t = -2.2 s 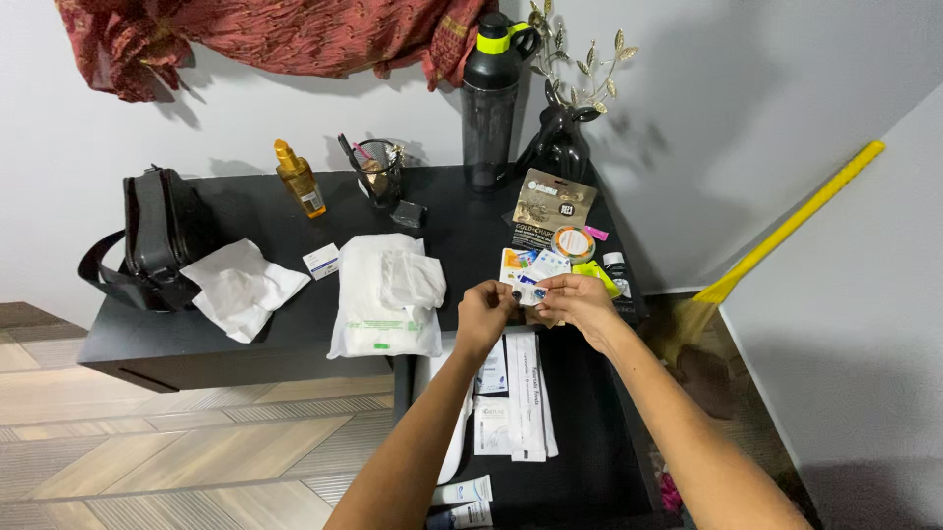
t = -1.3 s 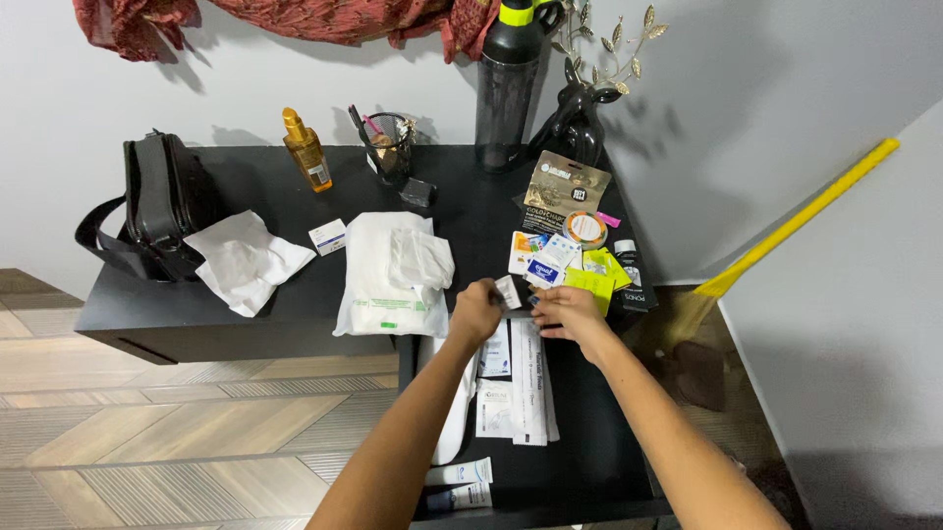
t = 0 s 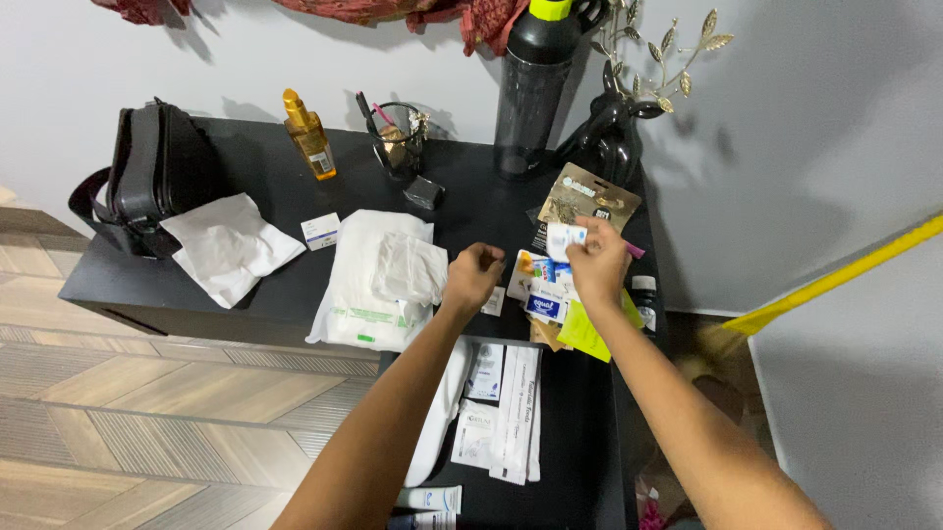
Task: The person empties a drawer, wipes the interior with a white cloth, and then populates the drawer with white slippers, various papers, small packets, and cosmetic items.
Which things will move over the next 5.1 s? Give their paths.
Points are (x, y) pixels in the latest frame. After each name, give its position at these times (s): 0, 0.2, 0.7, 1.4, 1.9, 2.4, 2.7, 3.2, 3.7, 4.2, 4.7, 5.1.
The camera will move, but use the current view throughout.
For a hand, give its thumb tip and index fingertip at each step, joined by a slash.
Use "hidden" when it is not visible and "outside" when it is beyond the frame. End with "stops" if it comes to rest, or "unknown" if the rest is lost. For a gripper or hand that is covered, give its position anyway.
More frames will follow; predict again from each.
white sachet with blue print: (564, 240) (542, 238) (519, 283) (468, 302) (468, 296) hidden hidden hidden (468, 306) stops
white sugar sachet: hidden hidden hidden (539, 287) (541, 285) (520, 296) (504, 281) (492, 272) (460, 275) (459, 261) (459, 248) (456, 259)
blue Equal sachet: (544, 306) (544, 306) (544, 306) (544, 306) (533, 300) (533, 263) (538, 256) (500, 283) (470, 281) (467, 297) (468, 257) (474, 266)
left hand: (499, 263)/(498, 258) (516, 256)/(516, 253) (496, 280)/(502, 276) (449, 302)/(454, 284) (471, 296)/(470, 276) (494, 294)/(500, 285) (499, 294)/(498, 288) (491, 290)/(497, 283) (466, 288)/(466, 284) (461, 304)/(454, 293) (458, 258)/(456, 247) (469, 305)/(452, 280)
right hand: (571, 247)/(576, 221) (555, 249)/(559, 231) (534, 297)/(533, 288) (568, 313)/(565, 297) (550, 307)/(552, 278) (542, 279)/(542, 269) (539, 271)/(540, 265) (518, 290)/(525, 281) (556, 278)/(561, 259) (546, 287)/(547, 269) (534, 308)/(537, 277) (538, 304)/(540, 269)

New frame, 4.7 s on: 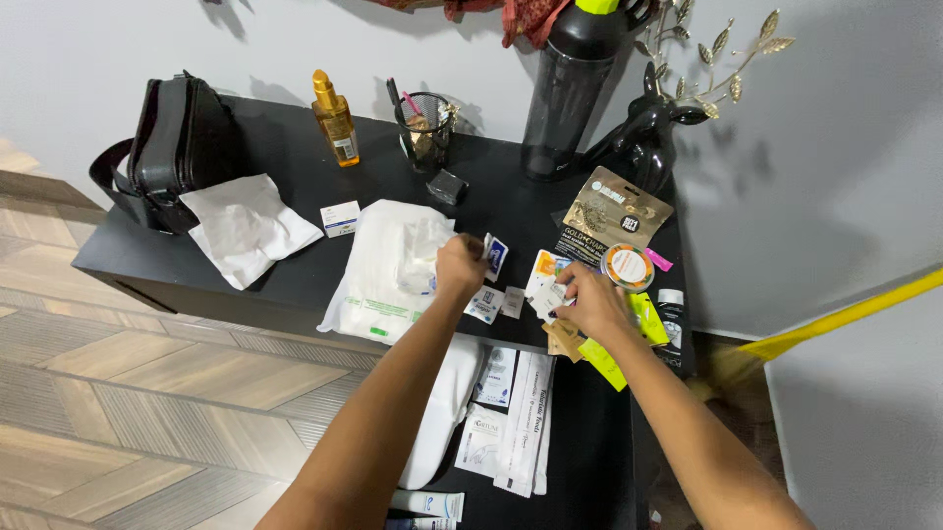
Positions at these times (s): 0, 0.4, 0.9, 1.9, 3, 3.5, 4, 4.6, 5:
white sachet with blue print: (485, 305) (485, 305) (492, 295) (511, 384) outside stops
white sachet with grey text: (548, 299) (553, 297) (562, 278) (532, 366) outside stops
white paper sachet: hidden hidden hidden (578, 325) (578, 325) (578, 325) (599, 299) (584, 289) (525, 441)
left hand: (483, 258)/(481, 246) (489, 307)/(473, 280) (475, 302)/(473, 287) (509, 364)/(508, 346) (488, 440)/(491, 439) (504, 310)/(510, 300) (529, 301)/(531, 297) (558, 279)/(553, 282) (515, 420)/(525, 419)
right hand: (557, 316)/(563, 284) (562, 312)/(567, 277) (571, 290)/(573, 276) (536, 371)/(530, 352) (544, 488)/(542, 474) (602, 303)/(593, 294) (590, 308)/(598, 270) (587, 291)/(590, 280) (540, 435)/(535, 416)

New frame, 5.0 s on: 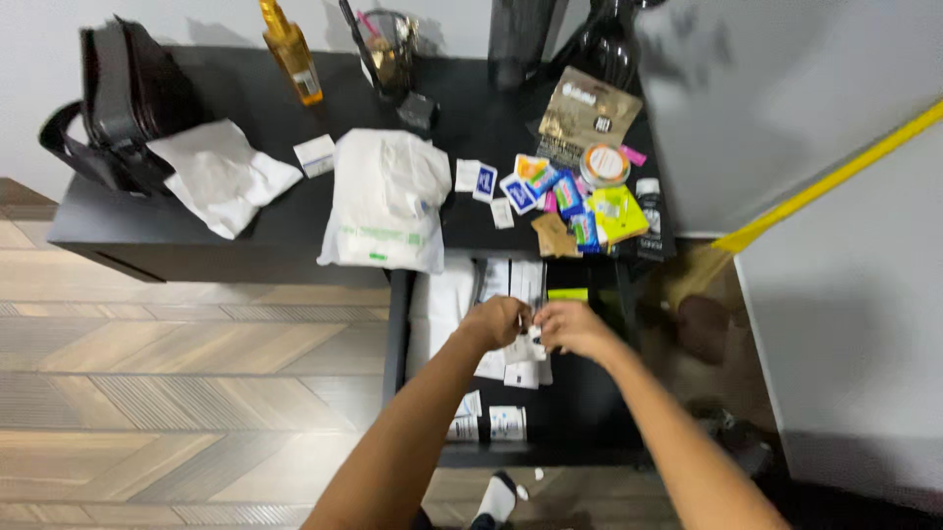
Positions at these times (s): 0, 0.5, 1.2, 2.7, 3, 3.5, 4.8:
white paper sachet: (532, 336) (507, 418) stops
brown sugar sachets: (554, 236) (554, 236) (554, 236) (576, 210) (534, 253) (540, 281) (584, 411)
left hand: (518, 329)/(527, 327) (495, 407)/(495, 403) (526, 178)/(526, 180) (488, 217)/(480, 211) (506, 255)/(510, 247) (523, 287)/(530, 268) (564, 350)/(566, 344)
right hand: (542, 339)/(535, 324) (528, 415)/(528, 408) (591, 217)/(588, 210) (589, 216)/(590, 209) (560, 244)/(564, 236) (559, 274)/(577, 243) (596, 358)/(589, 346)

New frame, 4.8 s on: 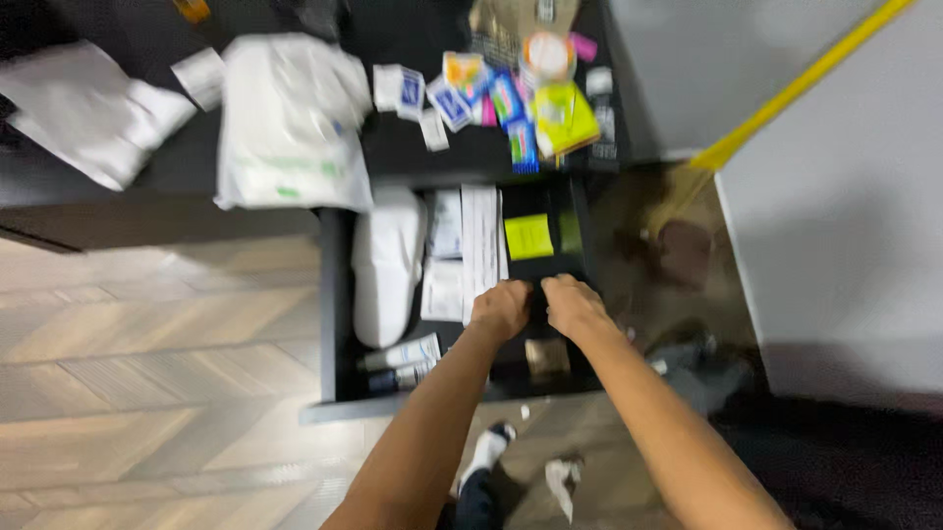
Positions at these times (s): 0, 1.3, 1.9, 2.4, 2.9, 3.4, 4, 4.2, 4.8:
blue-green candy packets: (508, 103) (458, 116) (438, 78) (390, 124) (418, 84) (396, 92) (445, 101) (503, 172) (544, 294)
left hand: (523, 303)/(527, 297) (445, 127)/(443, 134) (443, 96)/(435, 95) (406, 139)/(392, 129) (415, 87)/(412, 81) (406, 108)/(392, 104) (447, 113)/(446, 115) (507, 187)/(504, 174) (545, 303)/(533, 279)
right hand: (557, 308)/(551, 296) (520, 139)/(530, 119) (470, 101)/(471, 91) (483, 132)/(462, 105) (443, 95)/(443, 82) (508, 124)/(507, 85) (467, 141)/(466, 127) (505, 198)/(528, 160) (550, 308)/(546, 286)

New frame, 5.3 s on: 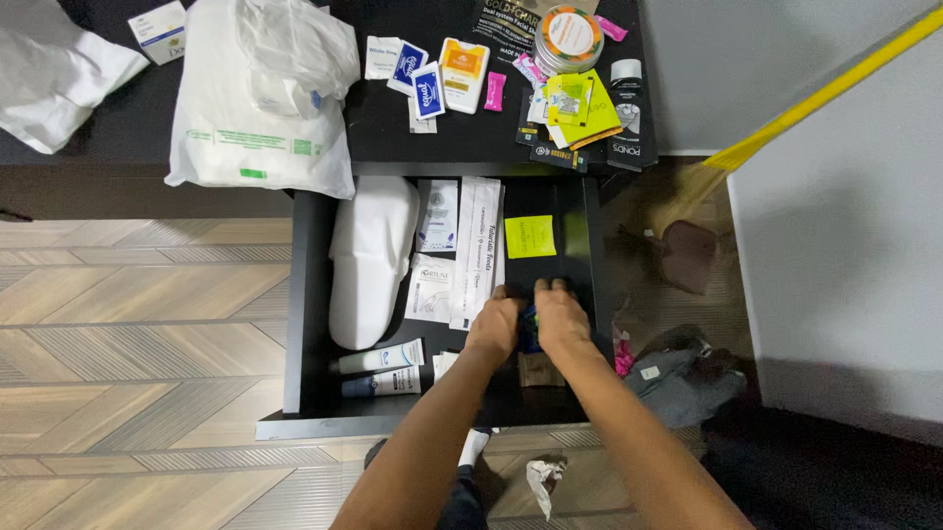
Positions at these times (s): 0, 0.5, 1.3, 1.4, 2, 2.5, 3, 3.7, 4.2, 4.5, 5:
blue-green candy packets: (528, 327) (543, 345) stops
small yellow sachet: (566, 97) (566, 97) (573, 109) (575, 105) (533, 7) (402, 97) (457, 320) (470, 357) (457, 394) stops
left hand: (508, 324)/(522, 309) (520, 274)/(524, 262) (525, 146)/(532, 136) (528, 143)/(533, 132) (514, 40)/(518, 55) (396, 103)/(412, 109) (446, 342)/(450, 312) (458, 370)/(461, 351) (440, 236)/(433, 244) (490, 104)/(482, 106) (535, 95)/(527, 113)
right hand: (552, 315)/(544, 293) (543, 269)/(538, 267) (572, 139)/(615, 95) (573, 137)/(613, 97) (533, 43)/(545, 36) (483, 124)/(474, 110) (471, 319)/(475, 314) (495, 367)/(490, 362) (519, 255)/(525, 250) (608, 104)/(617, 86) (594, 104)/(603, 95)

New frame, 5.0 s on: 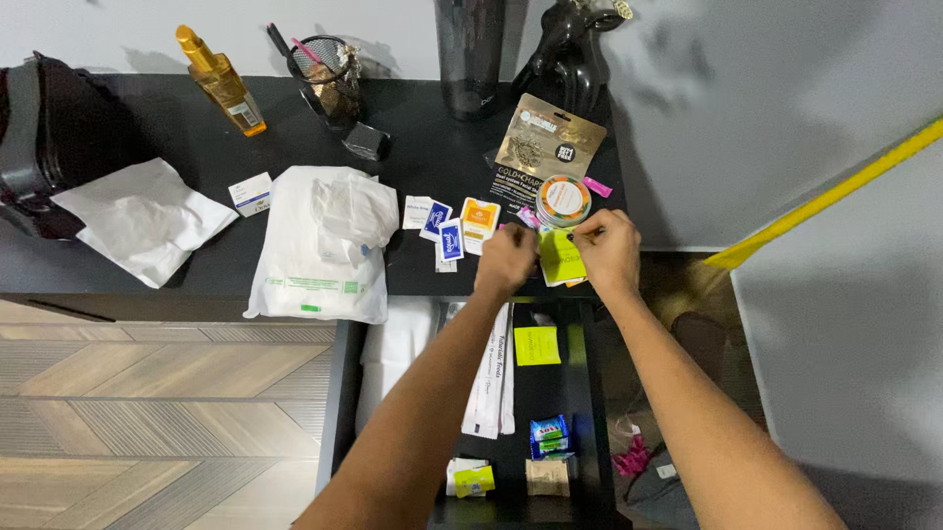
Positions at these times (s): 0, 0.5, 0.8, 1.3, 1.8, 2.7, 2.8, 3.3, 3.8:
small yellow sachet: (566, 241) (492, 349) (476, 444) (468, 477) stops
lime green tea packet: (561, 262) (561, 262) (561, 262) (561, 262) (560, 278) (538, 276) (522, 308) (476, 352) (458, 336)
black and white sachet: hidden hidden (526, 338) (526, 338) (526, 338) (526, 338) (525, 336) (522, 329) (552, 337)
left hand: (532, 233)/(528, 242) (485, 337)/(488, 329) (467, 429)/(468, 424) (460, 361)/(450, 356) (510, 245)/(507, 241) (535, 265)/(527, 244) (514, 297)/(506, 287) (473, 357)/(467, 350) (458, 344)/(451, 339)
right hand: (579, 239)/(585, 233) (524, 337)/(524, 321) (502, 427)/(503, 420) (513, 385)/(513, 375) (585, 255)/(584, 242) (556, 280)/(552, 268) (547, 309)/(543, 298) (540, 353)/(524, 311) (535, 338)/(540, 332)

